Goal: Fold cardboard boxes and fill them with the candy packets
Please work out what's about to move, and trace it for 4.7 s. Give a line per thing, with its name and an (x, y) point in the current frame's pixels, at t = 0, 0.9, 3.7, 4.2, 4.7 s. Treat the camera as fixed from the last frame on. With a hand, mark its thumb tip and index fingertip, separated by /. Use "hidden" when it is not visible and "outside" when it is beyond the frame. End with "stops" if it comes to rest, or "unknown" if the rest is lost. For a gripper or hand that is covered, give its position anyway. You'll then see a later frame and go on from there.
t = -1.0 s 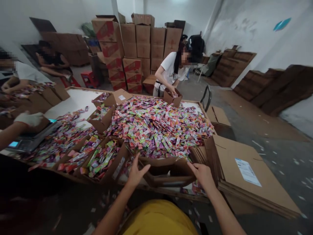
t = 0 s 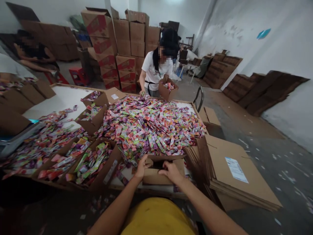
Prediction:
brown cardboard box: (163, 171) (160, 177) (157, 157) stops
handful of candy packets: hidden hidden (155, 143) (159, 146) (162, 149)
right hand: (160, 173)/(162, 169) (165, 172)/(160, 164) (166, 143)/(165, 143) (166, 147)/(162, 147) (163, 158)/(163, 142)

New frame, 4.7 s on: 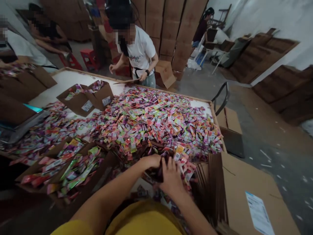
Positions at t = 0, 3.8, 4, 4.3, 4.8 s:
brown cardboard box: (156, 171) (81, 196) stops
left hand: (162, 169)/(161, 169) (140, 192)/(134, 172) (143, 190)/(145, 175) (143, 191)/(143, 187) (150, 205)/(149, 190)
right hand: (161, 178)/(164, 158) (180, 206)/(179, 195) (174, 204)/(182, 186) (161, 234)/(169, 187) (161, 220)/(162, 205)

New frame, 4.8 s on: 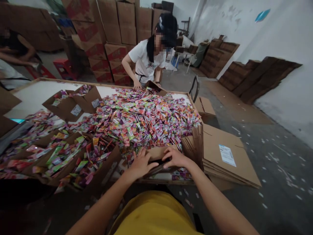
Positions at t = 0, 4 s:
brown cardboard box: (156, 162) (155, 140)
left hand: (154, 164)/(151, 157) (151, 142)/(151, 135)
right hand: (163, 169)/(162, 162) (157, 138)/(153, 138)

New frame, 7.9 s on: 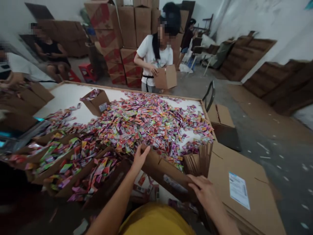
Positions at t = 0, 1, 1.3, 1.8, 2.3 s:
brown cardboard box: (169, 178) (160, 167) (157, 176) (153, 176) (158, 175)
left hand: (149, 148)/(146, 144) (147, 155)/(150, 152) (146, 166)/(146, 163) (143, 173)/(149, 170) (152, 188)/(150, 174)
right hand: (194, 183)/(190, 178) (170, 167)/(175, 160) (169, 182)/(173, 157) (167, 173)/(168, 174) (162, 180)/(164, 188)

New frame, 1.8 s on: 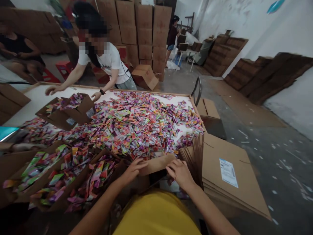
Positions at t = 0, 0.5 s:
left hand: (144, 171)/(149, 168) (155, 185)/(150, 171)
right hand: (167, 168)/(167, 169) (163, 176)/(165, 182)

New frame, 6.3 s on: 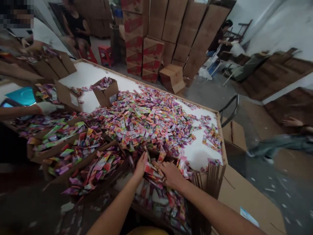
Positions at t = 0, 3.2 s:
brown cardboard box: (157, 173) (97, 172)
handful of candy packets: (154, 171) (98, 168)
left hand: (146, 155)/(147, 153) (72, 181)/(64, 180)

